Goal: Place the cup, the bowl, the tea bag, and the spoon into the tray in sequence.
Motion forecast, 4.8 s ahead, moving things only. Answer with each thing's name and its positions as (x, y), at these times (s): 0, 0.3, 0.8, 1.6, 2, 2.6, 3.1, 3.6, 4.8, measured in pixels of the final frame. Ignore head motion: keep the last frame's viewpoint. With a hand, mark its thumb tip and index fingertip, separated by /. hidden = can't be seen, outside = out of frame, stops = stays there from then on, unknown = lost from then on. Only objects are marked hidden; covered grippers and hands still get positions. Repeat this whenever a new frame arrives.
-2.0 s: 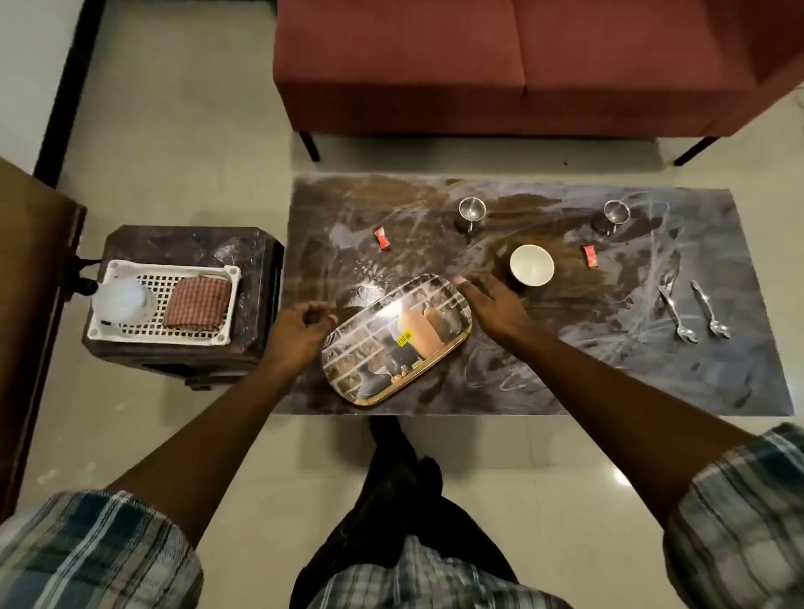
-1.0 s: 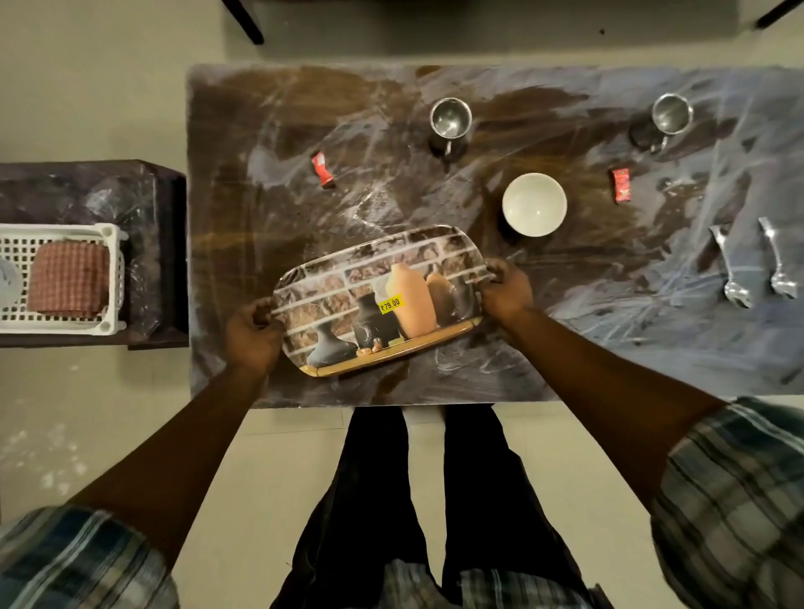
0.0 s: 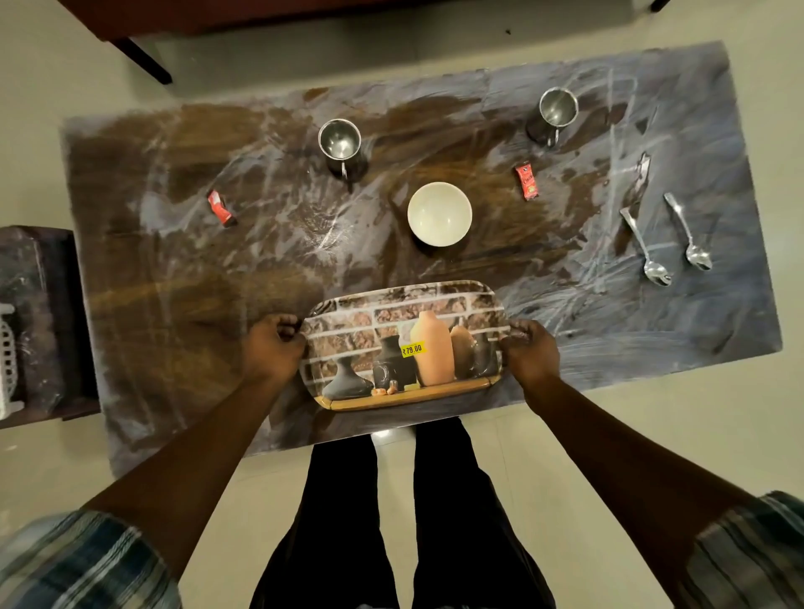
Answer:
steel cup: (339, 142) (339, 142) (340, 142) (347, 325) stops
steel cup: (557, 109) (557, 109) (557, 109) (557, 109) (557, 109) (557, 109) (557, 109) (557, 114) (392, 316)
left hand: (302, 335)/(297, 326) (293, 227)/(285, 216) (330, 157)/(336, 153) (329, 329)/(329, 318) (328, 333)/(325, 320) (313, 302)/(302, 291) (524, 116)/(512, 105) (541, 129)/(532, 124) (382, 332)/(387, 326)
right hand: (507, 341)/(508, 331) (478, 241)/(480, 226) (352, 150)/(353, 141) (362, 325)/(363, 313) (362, 324)/(365, 308) (390, 293)/(393, 282) (591, 119)/(589, 119) (577, 117)/(568, 111) (409, 313)/(409, 300)

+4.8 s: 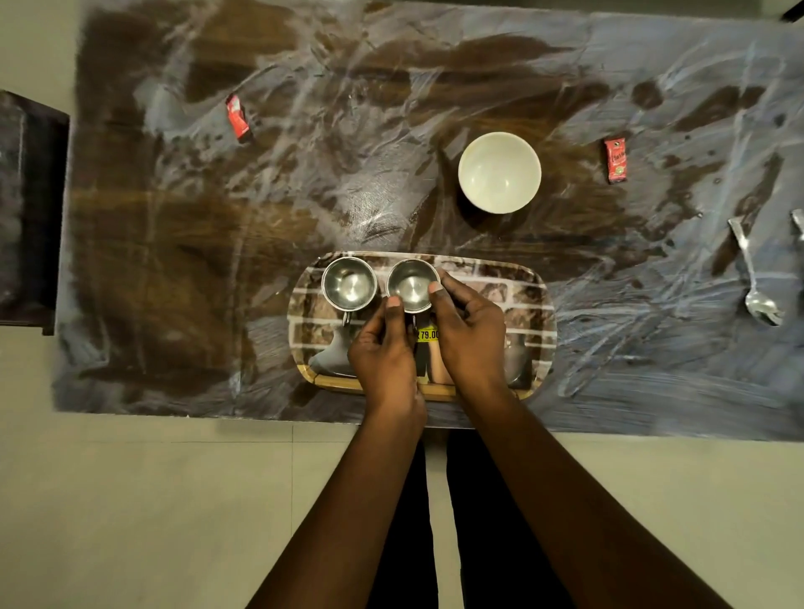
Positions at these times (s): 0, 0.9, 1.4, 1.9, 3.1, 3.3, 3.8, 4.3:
white bowl: (499, 172) (499, 172) (488, 200) (371, 378) (378, 356) stops
red tea bag sachet: (616, 159) (616, 159) (616, 159) (616, 159) (616, 159) (616, 159) (608, 164) (471, 302)
left hand: (395, 302)/(403, 296) (431, 196)/(419, 165) (433, 196)/(454, 167) (329, 381)/(329, 355) (553, 201)/(549, 178) (590, 178)/(585, 160) (599, 183)/(595, 164) (471, 328)/(469, 315)
right hand: (435, 286)/(438, 272) (526, 194)/(542, 186) (533, 211)/(527, 191) (409, 373)/(402, 358) (645, 197)/(651, 190) (650, 162)/(651, 154) (603, 173)/(606, 168) (478, 299)/(479, 294)

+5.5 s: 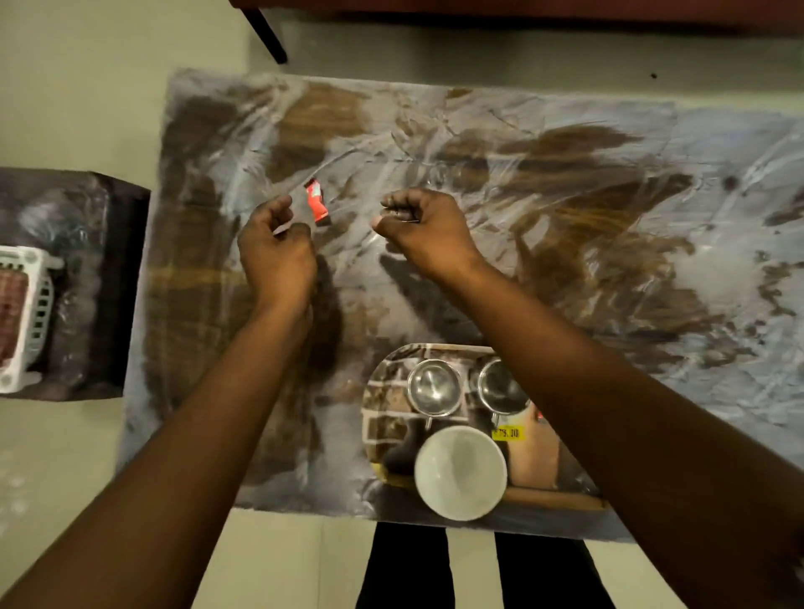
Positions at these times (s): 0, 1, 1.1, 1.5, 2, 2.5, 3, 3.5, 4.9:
red tea bag sachet: (317, 200) (531, 285) (567, 313) (607, 399) (589, 400) stops
steel spoon: outside outside outside outside outside outside outside outside (567, 447)
left hand: (298, 231)/(293, 204) (539, 322)/(547, 297) (570, 344)/(577, 320) (633, 428)/(629, 422) (599, 428)/(604, 431) (593, 429)/(596, 435) (628, 431)/(630, 443) outside (540, 447)/(550, 453)
right hand: (376, 222)/(380, 207) (555, 298)/(539, 301) (593, 322)/(587, 326) (635, 396)/(629, 397) (605, 390)/(604, 392) (606, 392)/(605, 390) (737, 407)/(735, 421) outside (618, 447)/(624, 449)

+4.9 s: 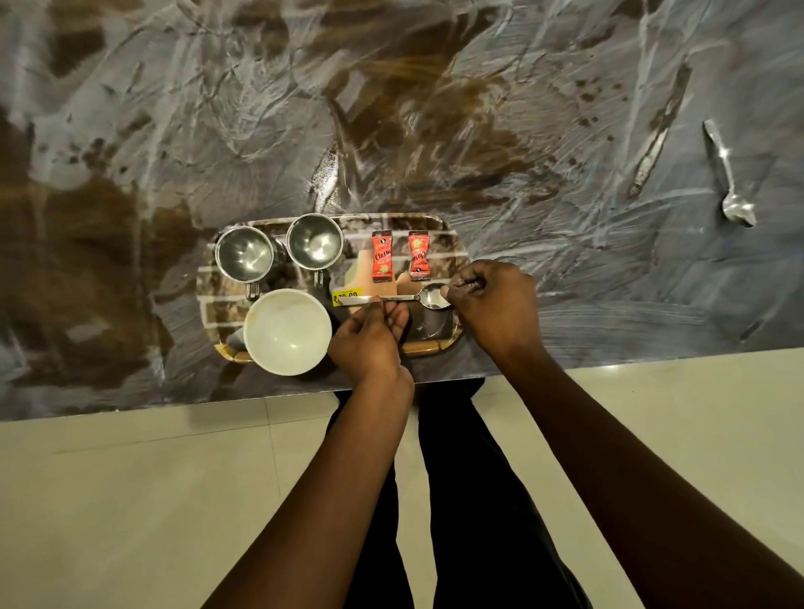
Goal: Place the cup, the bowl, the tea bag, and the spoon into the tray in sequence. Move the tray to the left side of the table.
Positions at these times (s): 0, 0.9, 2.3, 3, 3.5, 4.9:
printed serving tray: (334, 288) (334, 288) (334, 288) (334, 288) (334, 288) (269, 288)
steel cup: (245, 254) (245, 254) (245, 254) (245, 254) (245, 254) (77, 209)
steel cup: (314, 241) (314, 241) (314, 241) (314, 241) (314, 241) (223, 168)
white bowl: (288, 331) (288, 331) (288, 331) (288, 331) (288, 331) (167, 385)
red tea bag sachet: (382, 255) (382, 255) (382, 255) (382, 255) (382, 255) (357, 209)
red tea bag sachet: (418, 254) (418, 254) (418, 254) (418, 254) (418, 254) (442, 192)
steel spoon: (727, 175) (727, 175) (413, 321) (400, 330) (401, 330) (416, 348)
left hand: (379, 304)/(385, 307) (631, 203)/(633, 201) (398, 325)/(404, 329) (386, 332)/(394, 338) (252, 352)/(253, 346) outside
right hand: (449, 290)/(452, 290) (733, 237)/(734, 253) (466, 327)/(474, 328) (453, 327)/(465, 327) (474, 285)/(481, 281) (535, 239)/(527, 226)

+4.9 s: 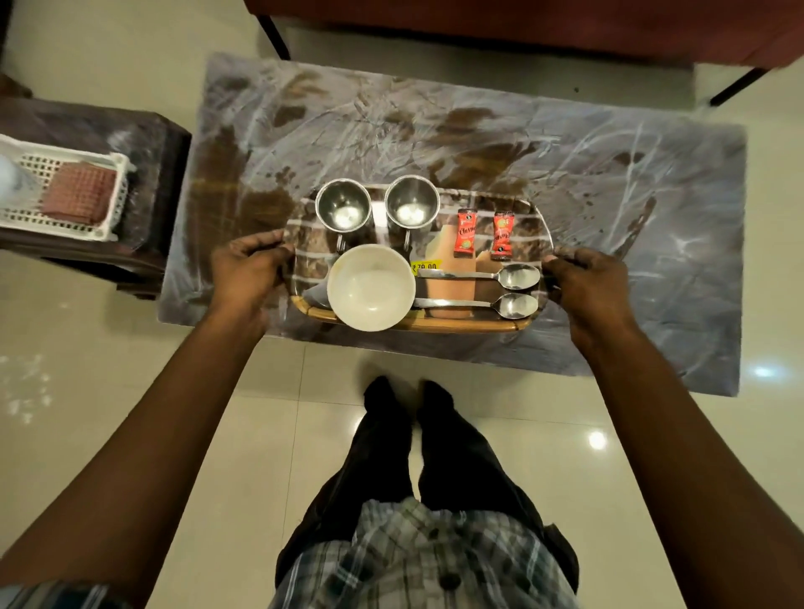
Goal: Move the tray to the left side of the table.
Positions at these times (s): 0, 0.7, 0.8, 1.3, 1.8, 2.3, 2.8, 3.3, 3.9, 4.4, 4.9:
printed serving tray: (417, 259) (225, 186) (201, 182) (206, 168) (234, 185) (241, 193) (243, 195) (246, 189) stops
steel cup: (343, 206) (94, 189) (79, 193) (155, 215) (205, 231) (214, 237) (217, 240) (200, 226) stops
steel cup: (411, 202) (157, 118) (134, 118) (160, 154) (202, 183) (212, 191) (214, 194) (204, 186) stops
white bowl: (371, 288) (202, 248) (188, 244) (222, 207) (254, 213) (260, 219) (262, 221) (256, 214) stops
red tea bag sachet: (466, 232) (250, 112) (220, 106) (197, 121) (222, 152) (229, 163) stops
red tea bag sachet: (502, 235) (299, 87) (267, 78) (213, 94) (229, 129) (235, 140) stops
steel spoon: (480, 275) (311, 146) (282, 138) (243, 121) (255, 148) (260, 157) stops
steel spoon: (477, 304) (336, 177) (309, 166) (266, 129) (275, 150) (279, 158) stops
left hand: (287, 251)/(286, 238) (87, 295)/(77, 279) (79, 299)/(69, 285) (175, 283)/(169, 273) (218, 279)/(221, 275) (224, 282)/(221, 274) (228, 281)/(222, 279) (144, 246)/(147, 244) outside outside outside
right hand: (545, 263)/(542, 257) (361, 75)/(348, 73) (321, 64)/(302, 57) (248, 65)/(237, 63) (255, 108)/(238, 102) (259, 120)/(250, 117) (261, 121)/(252, 119) (197, 140)/(193, 135) (49, 245)/(58, 234) (0, 195)/(34, 192) (59, 195)/(108, 193)

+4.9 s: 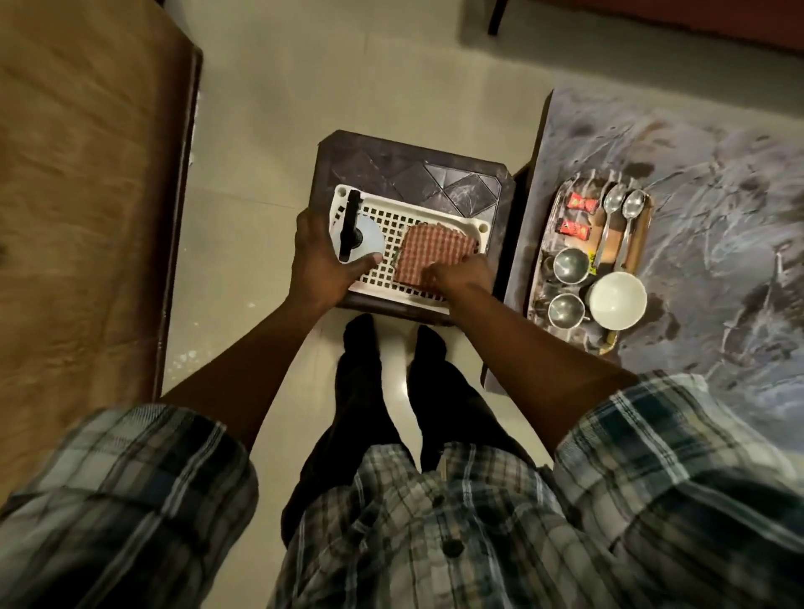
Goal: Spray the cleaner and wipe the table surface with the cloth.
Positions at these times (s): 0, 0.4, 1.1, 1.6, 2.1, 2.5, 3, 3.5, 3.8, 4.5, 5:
spray bottle with black trigger: (358, 236) (364, 235) (483, 304) (786, 526) outside outside outside outside outside outside outside
red checkered cloth: (435, 255) (434, 250) (634, 364) outside outside outside outside outside outside outside outside
left hand: (380, 258)/(334, 199) (380, 216)/(371, 192) (627, 289)/(590, 299) outside outside outside outside outside outside outside outside
right hand: (433, 271)/(461, 263) (431, 265)/(450, 258) (654, 382)/(644, 361) outside outside outside outside outside outside outside outside

